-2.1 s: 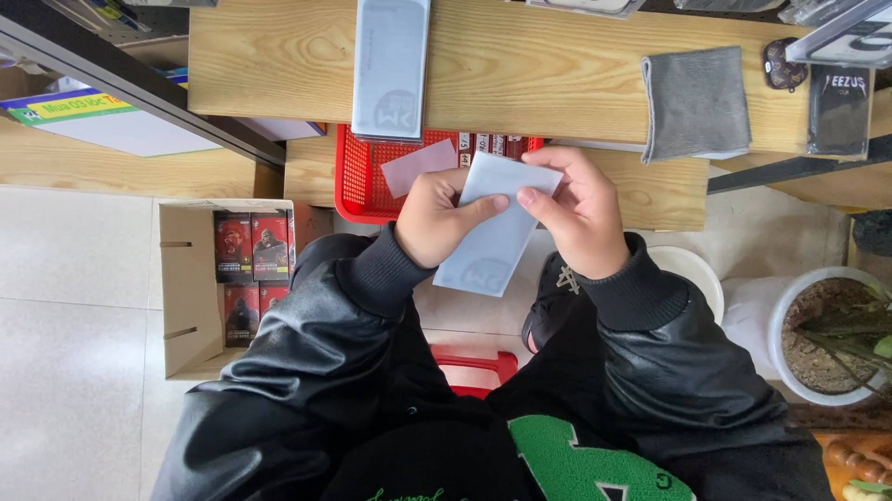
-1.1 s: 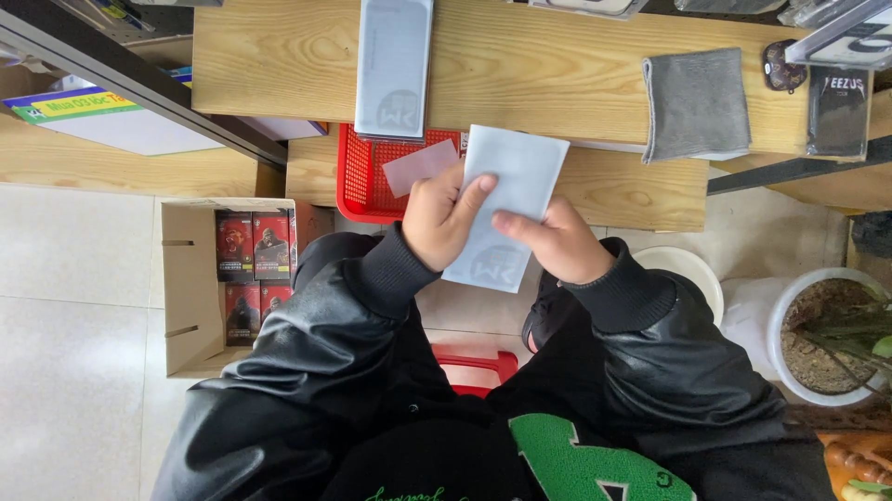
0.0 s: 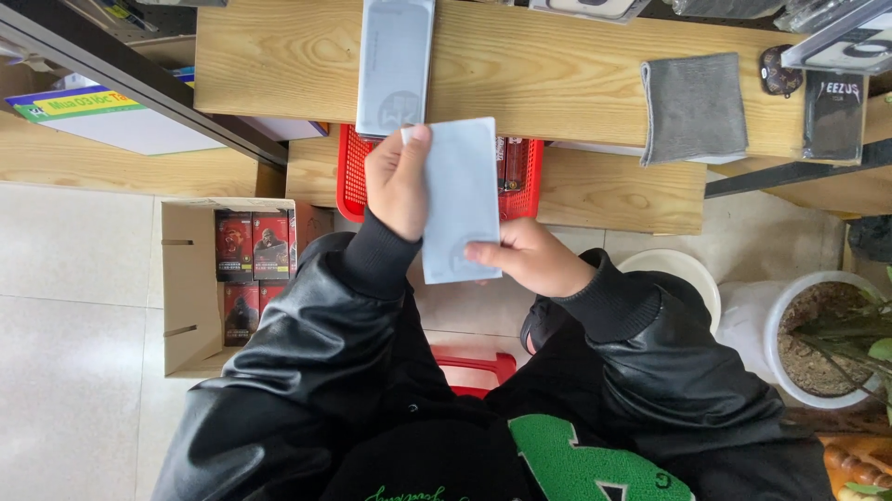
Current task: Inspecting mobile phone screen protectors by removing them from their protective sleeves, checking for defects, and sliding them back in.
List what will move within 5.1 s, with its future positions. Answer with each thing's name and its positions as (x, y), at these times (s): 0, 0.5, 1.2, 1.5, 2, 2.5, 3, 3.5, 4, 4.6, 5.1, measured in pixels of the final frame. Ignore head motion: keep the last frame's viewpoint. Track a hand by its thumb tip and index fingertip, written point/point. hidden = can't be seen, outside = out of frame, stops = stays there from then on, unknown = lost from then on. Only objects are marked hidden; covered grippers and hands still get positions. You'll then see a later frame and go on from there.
single screen protector in white sleeve: (459, 200) (491, 129) (395, 64) (398, 58) hidden hidden hidden hidden hidden hidden hidden
stack of white-sleeved screen protectors: (394, 65) (394, 65) (394, 65) (394, 65) (395, 61) (395, 49) (515, 79) (538, 69) (538, 75) (534, 76) (519, 83)
left hand: (414, 127)/(430, 158) (488, 167)/(480, 145) (373, 92)/(374, 68) (420, 65)/(383, 33) (428, 80)/(384, 40) (423, 84)/(384, 34) (525, 120)/(464, 39) (515, 114)/(497, 48) (523, 129)/(495, 49) (530, 121)/(494, 53) (507, 103)/(487, 77)
right hand: (460, 248)/(466, 278) (501, 193)/(496, 225) (491, 216)/(488, 227) (490, 215)/(485, 225) (486, 221)/(480, 225) (499, 193)/(494, 195) (528, 101)/(519, 81) (550, 83)/(548, 60) (540, 92)/(541, 71) (538, 96)/(539, 74) (532, 105)/(523, 101)

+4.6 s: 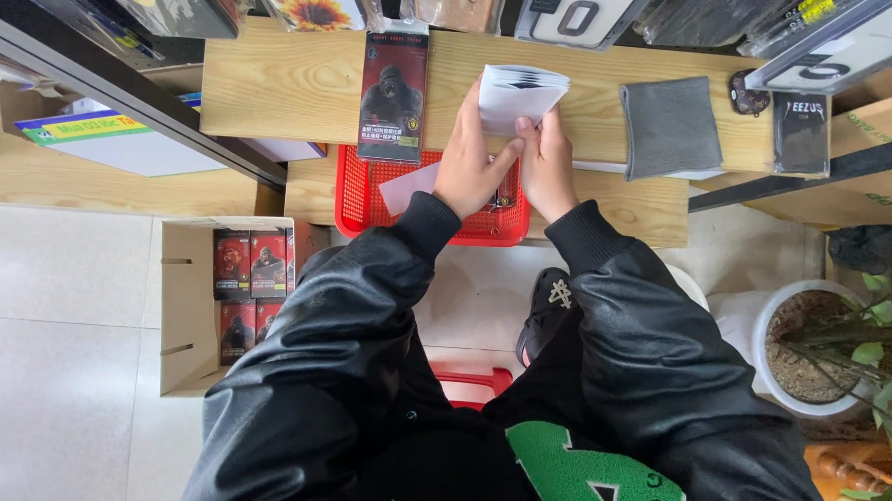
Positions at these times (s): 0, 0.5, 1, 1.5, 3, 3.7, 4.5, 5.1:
stack of white-sleeved screen protectors: (520, 99) (507, 105) (480, 183) (484, 187) (492, 177) (491, 169) (495, 160) (523, 143)
left hand: (518, 140)/(484, 79) (497, 124)/(477, 100) (488, 164)/(521, 135) (498, 185)/(514, 159) (447, 161)/(480, 142) (437, 148)/(478, 134) (434, 139)/(466, 130) (409, 142)/(444, 106)
right hand: (525, 117)/(525, 97) (519, 125)/(511, 121) (504, 194)/(491, 194) (471, 235)/(471, 266) (485, 218)/(470, 240) (489, 211)/(473, 236) (500, 204)/(479, 223) (521, 189)/(495, 210)

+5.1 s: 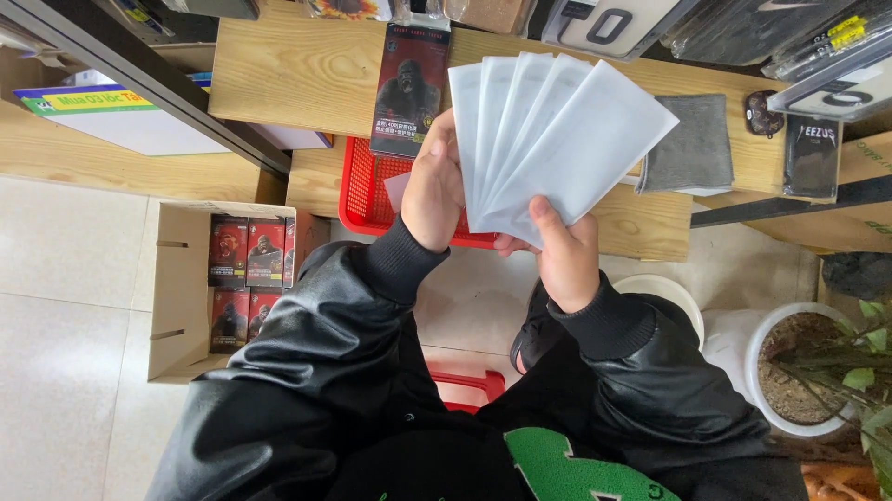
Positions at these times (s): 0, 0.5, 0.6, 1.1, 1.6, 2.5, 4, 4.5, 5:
stack of white-sleeved screen protectors: (546, 149) (528, 148) (529, 147) (535, 100) (530, 106) (550, 138) (662, 120) (592, 155) (541, 176)
red and black gorilla box: (410, 90) (410, 90) (410, 90) (410, 90) (410, 90) (410, 89) (507, 198) (510, 201) (524, 192)
left hand: (430, 140)/(465, 106) (510, 180)/(489, 111) (512, 172)/(497, 116) (514, 120)/(509, 85) (524, 130)/(508, 91) (444, 122)/(406, 67) (480, 201)/(502, 159) (495, 204)/(512, 150) (498, 198)/(514, 148)
right hand: (540, 196)/(511, 215) (512, 186)/(525, 179) (509, 178)/(526, 167) (519, 122)/(534, 94) (524, 126)/(536, 100) (529, 147)/(533, 165) (640, 142)/(645, 90) (546, 180)/(563, 132) (529, 183)/(542, 175)

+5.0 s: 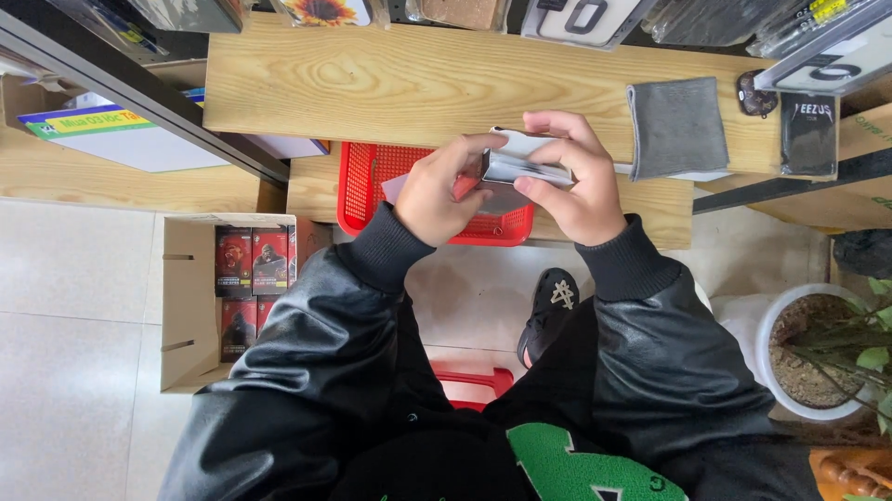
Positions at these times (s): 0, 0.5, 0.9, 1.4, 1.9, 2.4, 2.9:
stack of white-sleeved screen protectors: (527, 170) (513, 150) hidden hidden hidden hidden hidden
red and black gorilla box: (510, 186) (502, 183) (500, 216) (506, 231) (504, 245) (500, 252) (502, 211)
left hand: (488, 195)/(499, 144) (482, 181)/(478, 113) (494, 180)/(485, 129) (493, 190)/(466, 139) (485, 179)/(500, 169) (476, 181)/(506, 187) (517, 190)/(489, 135)
right hand: (515, 177)/(528, 169) (531, 161)/(556, 111) (538, 162)/(537, 142) (544, 169)/(559, 162) (551, 186)/(544, 176) (544, 196)/(529, 196) (538, 167)/(542, 162)

